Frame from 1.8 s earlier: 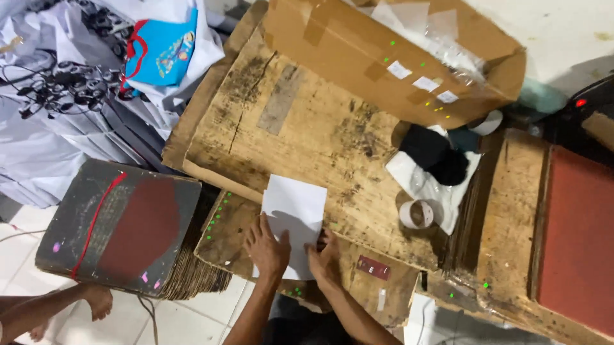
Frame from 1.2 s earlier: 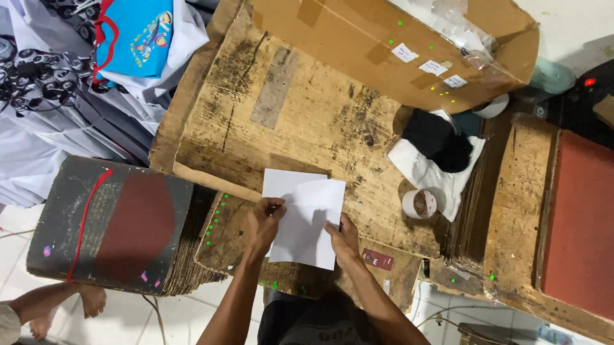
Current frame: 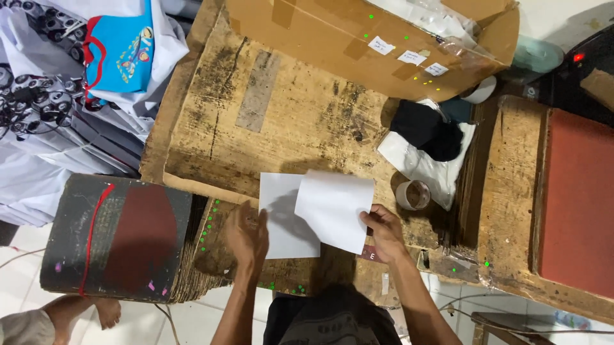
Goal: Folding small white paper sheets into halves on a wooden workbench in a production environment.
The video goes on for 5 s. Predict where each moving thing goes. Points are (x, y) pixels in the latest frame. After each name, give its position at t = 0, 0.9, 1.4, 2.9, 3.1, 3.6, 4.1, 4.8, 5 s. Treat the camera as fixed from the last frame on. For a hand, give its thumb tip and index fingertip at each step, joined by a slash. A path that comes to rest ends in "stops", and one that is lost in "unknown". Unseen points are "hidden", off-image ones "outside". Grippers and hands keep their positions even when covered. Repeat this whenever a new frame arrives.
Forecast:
white paper sheet: (334, 210) (352, 212) (350, 210) (346, 209) (345, 209) (334, 227) (393, 228) (359, 222) (374, 245)
left hand: (262, 211)/(249, 204) (331, 205)/(333, 181) (349, 203)/(352, 188) (344, 202)/(341, 187) (344, 201)/(341, 187) (334, 199)/(331, 202) (335, 216)/(335, 225) (335, 187)/(337, 145) (371, 214)/(363, 224)
right hand: (361, 212)/(363, 212) (416, 192)/(401, 174) (392, 205)/(396, 185) (373, 208)/(392, 189) (371, 207)/(390, 188) (379, 207)/(393, 175) (404, 186)/(399, 190) (388, 203)/(389, 202) (383, 212)/(381, 219)

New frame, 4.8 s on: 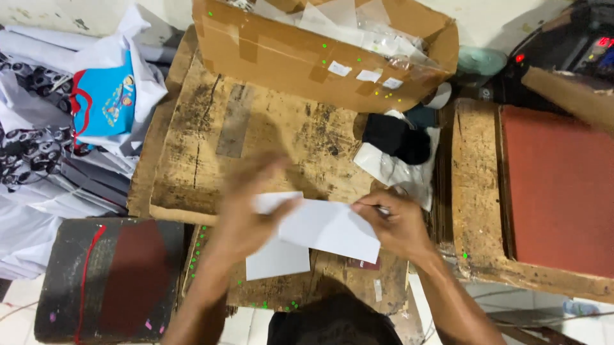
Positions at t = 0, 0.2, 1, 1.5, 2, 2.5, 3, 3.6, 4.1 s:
white paper sheet: (329, 228) (339, 246) (368, 212) (358, 232) (350, 223) (333, 239) (343, 223) (323, 226) (333, 220)
left hand: (299, 197)/(293, 159) (334, 218)/(329, 228) (252, 212)/(256, 220) (284, 217)/(280, 225) (278, 227)/(283, 237) (317, 222)/(317, 228) (322, 237)/(298, 202) (294, 214)/(284, 191) (327, 210)/(324, 193)
right hand: (354, 207)/(354, 206) (346, 215)/(344, 221) (405, 196)/(394, 200) (388, 211)/(377, 217) (386, 203)/(373, 210) (365, 217)/(359, 211) (342, 239)/(358, 225) (343, 217)/(345, 219) (346, 215)/(350, 208)

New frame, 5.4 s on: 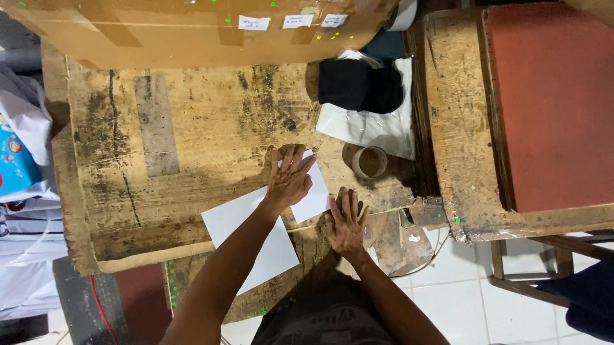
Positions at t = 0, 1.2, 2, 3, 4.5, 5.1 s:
white paper sheet: (307, 189) (308, 189) (289, 198) (300, 190) (293, 193) (293, 195)
left hand: (307, 180)/(314, 158) (313, 162)/(310, 139) (278, 223)/(263, 207) (274, 203)/(265, 192) (285, 161)/(275, 163) (279, 164)/(273, 164)
right hand: (327, 215)/(332, 195) (327, 220)/(331, 200) (291, 236)/(294, 209) (331, 218)/(336, 201) (318, 168)/(320, 175) (325, 174)/(327, 182)

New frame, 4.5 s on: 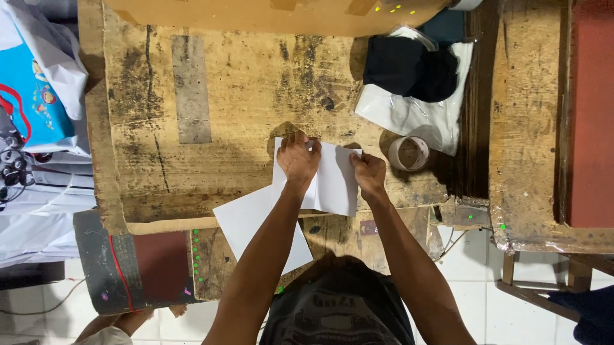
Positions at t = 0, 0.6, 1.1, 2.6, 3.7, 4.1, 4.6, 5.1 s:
white paper sheet: (321, 177) (320, 179) (338, 176) (347, 181) (339, 200) (340, 199) (339, 198) (338, 210)
white paper half sheet: hidden hidden (295, 171) (296, 156) stops
left hand: (316, 143)/(307, 144) (310, 145)/(305, 145) (310, 161)/(308, 141) (343, 185)/(334, 184) (334, 202)/(335, 180) (333, 199)/(333, 175) (333, 199)/(332, 173) (344, 195)/(343, 195)
right hand: (351, 154)/(351, 161) (355, 161)/(356, 169) (355, 161)/(354, 169) (359, 188)/(362, 189) (359, 196)/(371, 180) (368, 199)/(375, 186) (367, 199)/(374, 186) (368, 207)/(372, 195)

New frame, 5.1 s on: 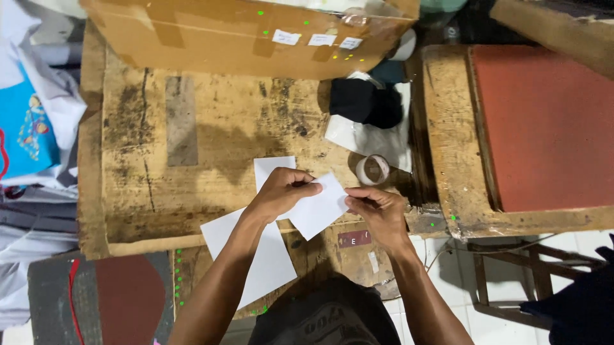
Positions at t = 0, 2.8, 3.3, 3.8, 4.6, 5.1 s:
white paper sheet: (318, 205) hidden (455, 323) (412, 307) (330, 256) (324, 271)
right hand: (343, 201)/(345, 190) (504, 305)/(483, 294) (464, 303)/(462, 301) (415, 279)/(420, 287) (349, 234)/(348, 238) (329, 248)/(329, 253)

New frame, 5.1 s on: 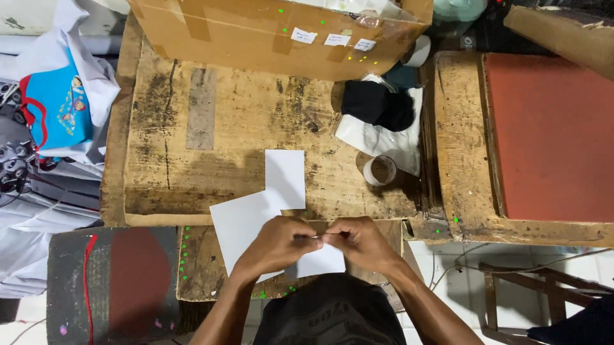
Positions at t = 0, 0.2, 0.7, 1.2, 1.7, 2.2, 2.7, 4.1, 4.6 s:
white paper sheet: (319, 259) (318, 267) (324, 269) (316, 258) (310, 259) (357, 203) (327, 200) stops
white paper sheet: (247, 233) (247, 233) (247, 233) (247, 233) (247, 233) (247, 233) (246, 242) (448, 12) (475, 7)
left hand: (315, 243)/(319, 239) (318, 247)/(320, 252) (325, 248)/(327, 248) (316, 247)/(314, 254) (313, 243)/(293, 248) (244, 215)/(245, 215) (230, 239)/(196, 218) outside/(416, 4) (450, 57)/(462, 18)
right hand: (326, 236)/(325, 241) (329, 240)/(330, 245) (333, 238)/(332, 243) (337, 247)/(331, 240) (320, 242)/(317, 238) (376, 194)/(375, 200) (333, 225)/(341, 207) unknown

